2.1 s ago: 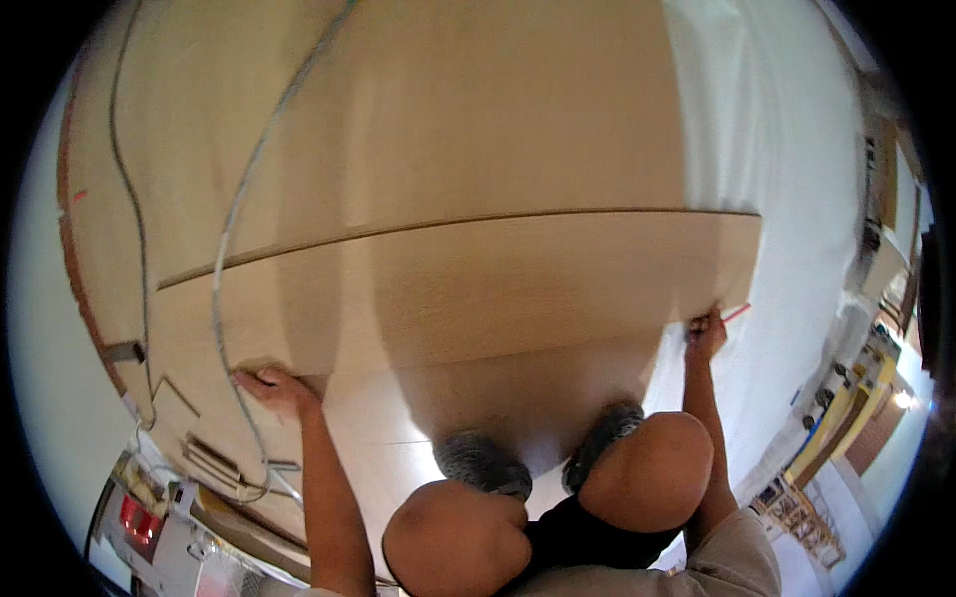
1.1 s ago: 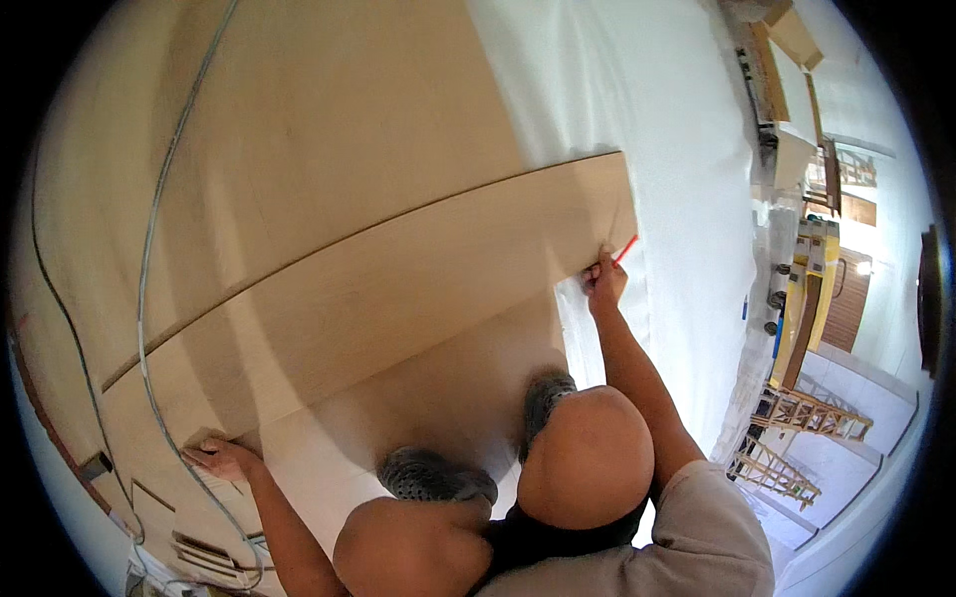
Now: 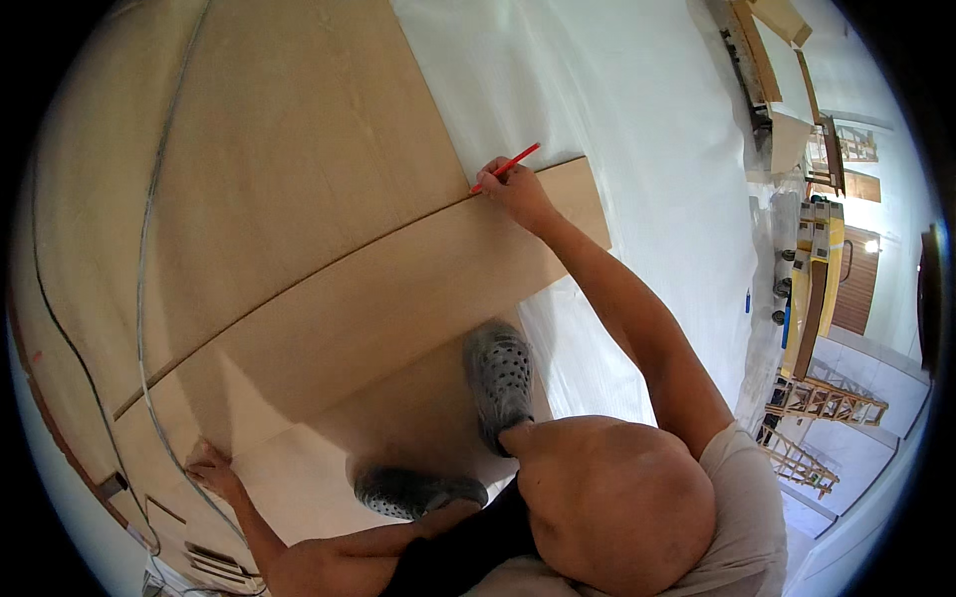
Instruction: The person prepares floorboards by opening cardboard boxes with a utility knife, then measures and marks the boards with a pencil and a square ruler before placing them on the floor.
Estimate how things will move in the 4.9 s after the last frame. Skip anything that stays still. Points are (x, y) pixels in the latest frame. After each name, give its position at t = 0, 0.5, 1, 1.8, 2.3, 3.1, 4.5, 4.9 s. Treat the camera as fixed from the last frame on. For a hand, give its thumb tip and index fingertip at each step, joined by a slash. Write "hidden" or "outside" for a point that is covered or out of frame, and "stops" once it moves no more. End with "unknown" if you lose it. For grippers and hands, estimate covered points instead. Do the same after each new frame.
long wooden floorboard: (381, 313) (384, 316) (366, 322) (331, 317) (339, 313) (301, 325) (309, 90) (272, 13)
red pencil: (506, 167) (502, 167) (508, 177) (547, 217) (514, 197) (536, 180) (595, 110) (523, 27)
left hand: (207, 442)/(187, 463) (206, 443)/(187, 467) (213, 443)/(192, 464) (230, 409)/(187, 418) (235, 415)/(194, 423) (262, 393)/(207, 410) (205, 190)/(150, 203) (168, 117)/(126, 134)
right hand: (484, 176)/(487, 183) (482, 179)/(489, 185) (484, 183)/(488, 188) (540, 216)/(541, 193) (495, 213)/(508, 185) (508, 188)/(529, 173) (576, 110)/(575, 111) (514, 18)/(523, 21)

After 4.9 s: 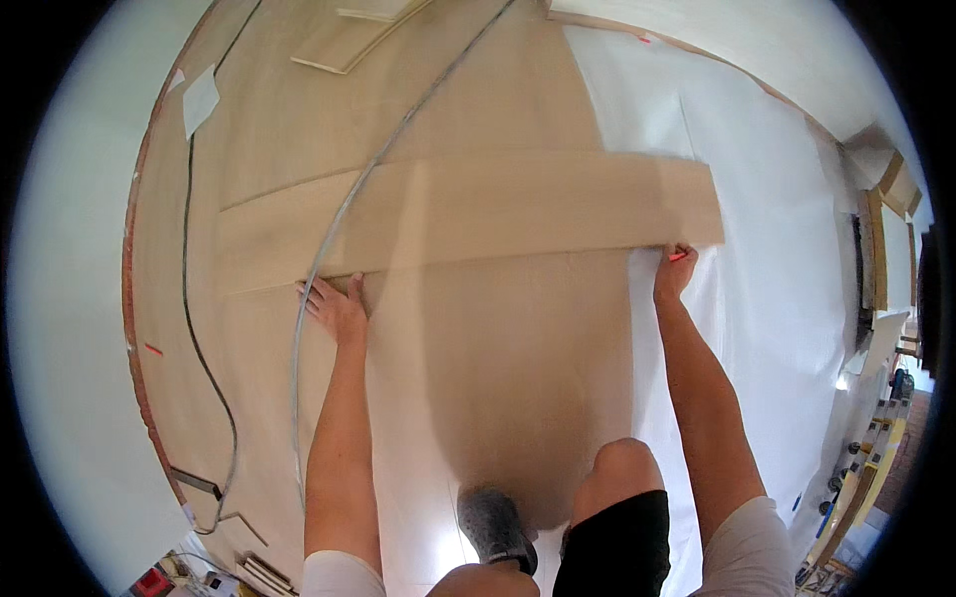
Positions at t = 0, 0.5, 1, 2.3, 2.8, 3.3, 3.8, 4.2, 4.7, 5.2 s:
long wooden floorboard: (471, 206) (459, 187) (445, 218) (385, 198) (424, 181) (435, 190) (452, 255) (433, 184) (391, 208) (385, 214)
red pencil: (680, 255) (650, 264) (709, 244) (674, 212) (677, 197) (689, 219) (678, 205) (681, 211) (695, 219) (693, 214)
left hand: (360, 274)/(311, 272) (355, 261)/(332, 255) (366, 272)/(334, 262) (294, 221)/(270, 230) stops
right hand: (675, 245)/(681, 247) (649, 246)/(654, 235) (699, 232)/(704, 240) (669, 195)/(683, 207) (666, 188)/(673, 202) (676, 211)/(678, 215) (672, 196)/(675, 205) (674, 198)/(675, 206) (679, 214)/(685, 218) (687, 205)/(690, 214)

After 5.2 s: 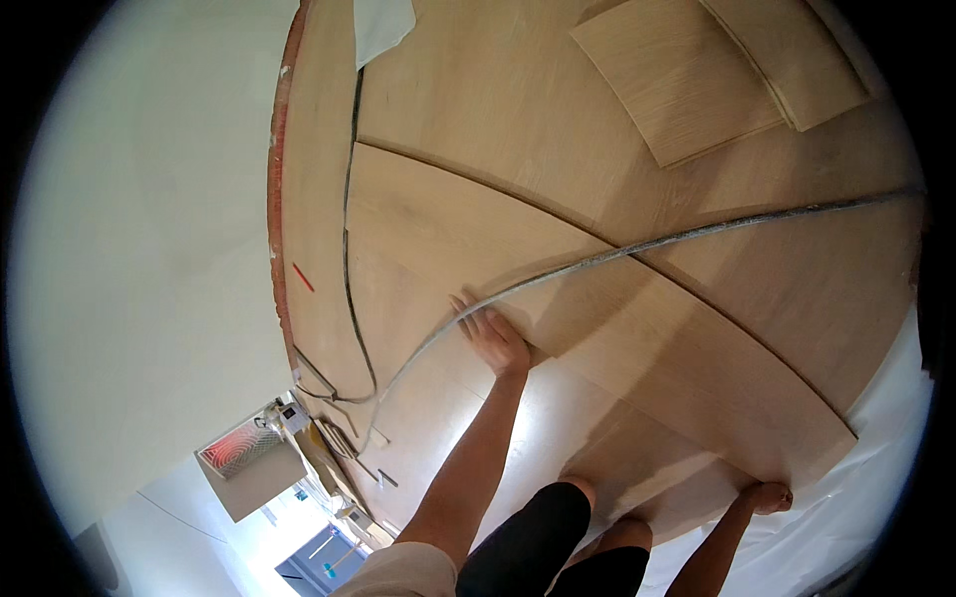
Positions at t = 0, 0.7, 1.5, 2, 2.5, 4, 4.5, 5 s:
long wooden floorboard: (597, 318) (678, 371) (697, 385) (681, 369) (704, 388) (690, 384) (640, 494) outside
red pencil: (786, 498) (767, 497) (759, 490) (829, 487) (853, 425) (805, 480) hidden hidden
left hand: (491, 310)/(464, 291) (472, 305)/(444, 288) (504, 316)/(471, 292) (563, 344)/(520, 331) (523, 333)/(477, 320) (522, 330)/(482, 316) (514, 414)/(526, 402) outside
right hand: (790, 493)/(788, 491) (773, 493)/(774, 490) (767, 487)/(772, 487) (836, 461)/(837, 449) (844, 409)/(839, 408) (815, 471)/(805, 476) outside/(724, 593) outside

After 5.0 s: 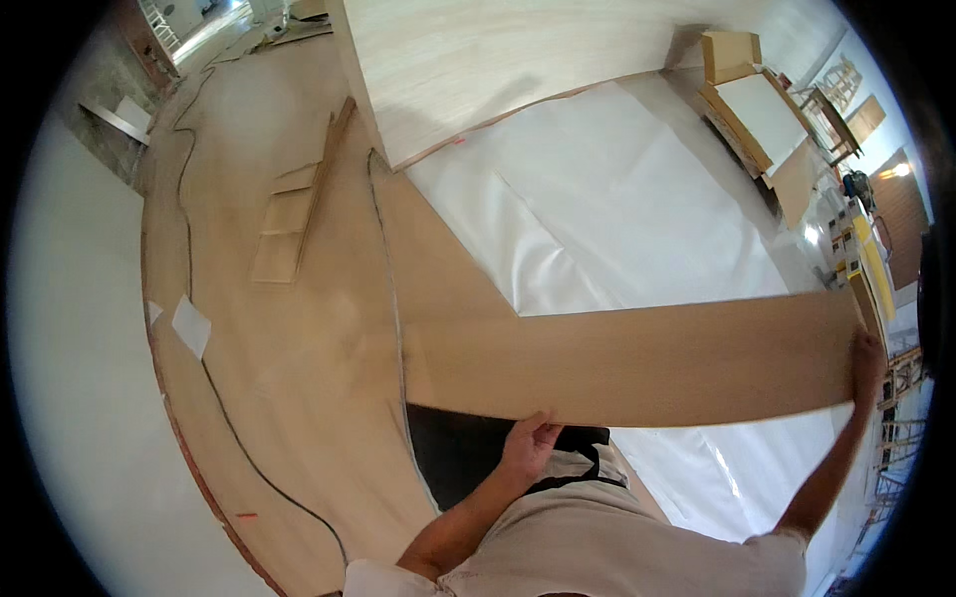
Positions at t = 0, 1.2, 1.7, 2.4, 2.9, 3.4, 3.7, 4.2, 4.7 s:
long wooden floorboard: (627, 366) (615, 356) (620, 290) (652, 250) (658, 227) stops
red pencil: hidden hidden hidden (690, 338) (666, 368) (687, 326) (663, 316) (481, 308) (378, 199)
left hand: (545, 411)/(544, 399) (603, 365)/(604, 360) (619, 290)/(617, 289) (553, 308)/(547, 308) (398, 483)/(399, 485) (410, 429)/(403, 425) (381, 332)/(372, 326) (378, 277)/(381, 259) (375, 285)/(374, 264)
right hand: (865, 330)/(865, 341) (705, 499)/(705, 500) (711, 440)/(708, 444) (687, 330)/(698, 319) (660, 360)/(664, 353) (682, 314)/(680, 312) (652, 306)/(654, 305) (472, 305)/(476, 298) (378, 200)/(380, 202)

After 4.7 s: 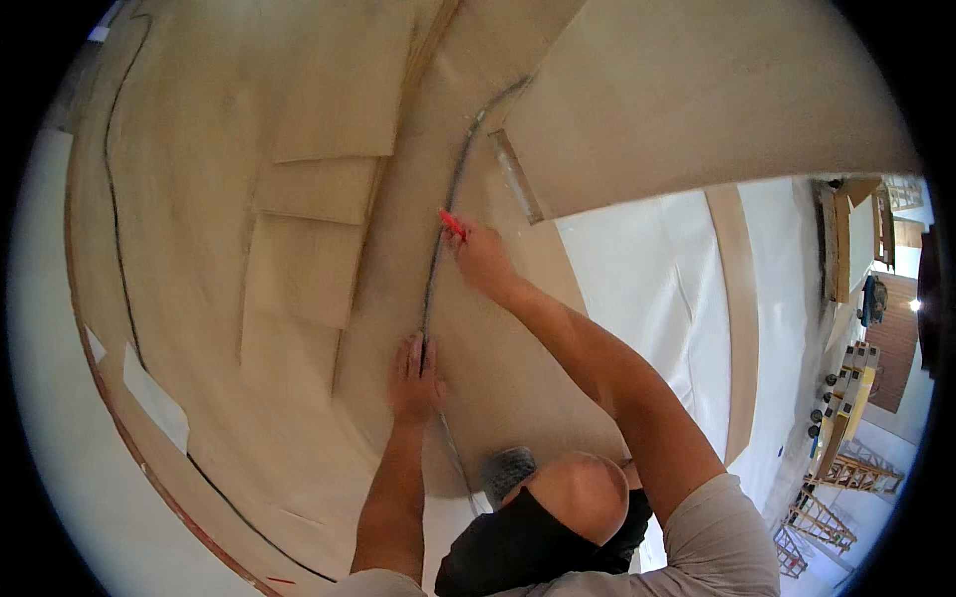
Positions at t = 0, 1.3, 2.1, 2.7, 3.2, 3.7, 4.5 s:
red pencil: (453, 225) (518, 430) (679, 331) (661, 306) (655, 298) (658, 295) (657, 289)
short wooden floorboard piece: (291, 355) (338, 373) (611, 288) (597, 270) stops
left hand: (431, 376)/(430, 342) (411, 374)/(411, 348) (565, 317)/(572, 291) (577, 312)/(583, 277) stops
right hand: (455, 232)/(455, 229) (509, 464)/(495, 438) (662, 345)/(660, 338) (654, 315)/(656, 311) (654, 304)/(665, 307) (655, 300)/(663, 307) (654, 295)/(660, 300)

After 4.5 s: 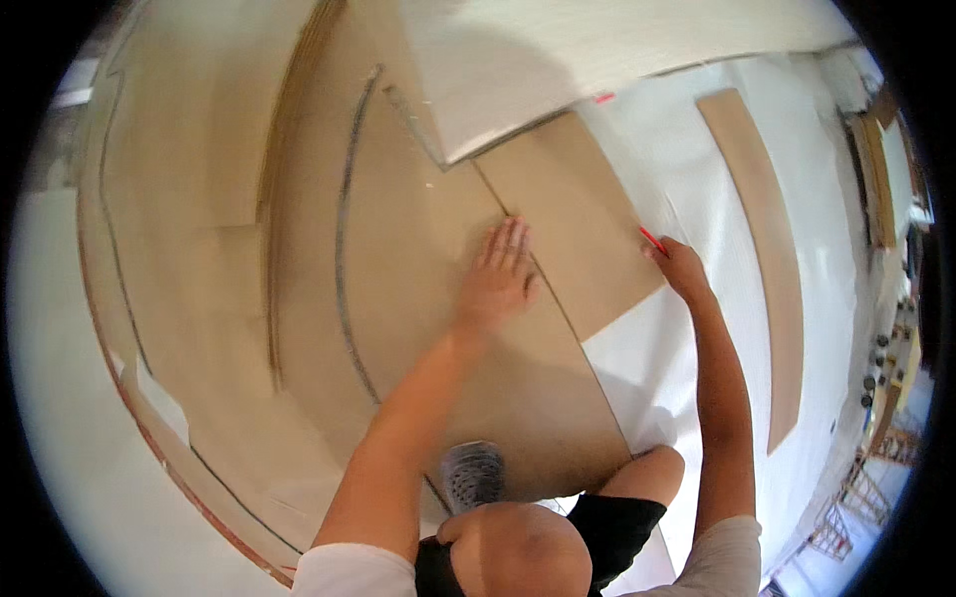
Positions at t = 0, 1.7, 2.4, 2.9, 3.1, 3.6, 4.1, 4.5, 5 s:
red pencil: (653, 240) (562, 428) (551, 441) (547, 415) (551, 417) (545, 376) (626, 475) (534, 585) outside
short wooden floorboard piece: (571, 219) (597, 233) (593, 234) (589, 227) (608, 231) (608, 231) hidden hidden hidden
left hand: (536, 276)/(526, 230) (525, 227)/(526, 198) (519, 180)/(517, 157) (518, 236)/(528, 213) (521, 263)/(540, 236) (529, 230)/(545, 214) (603, 407)/(622, 398) (611, 484)/(626, 475) (683, 513)/(697, 494)
right hand: (649, 248)/(661, 255) (555, 434)/(567, 451) (543, 446)/(556, 459) (543, 425)/(557, 439) (541, 422)/(551, 436) (544, 376)/(544, 376) (610, 489)/(613, 489) (526, 587)/(521, 584) outside

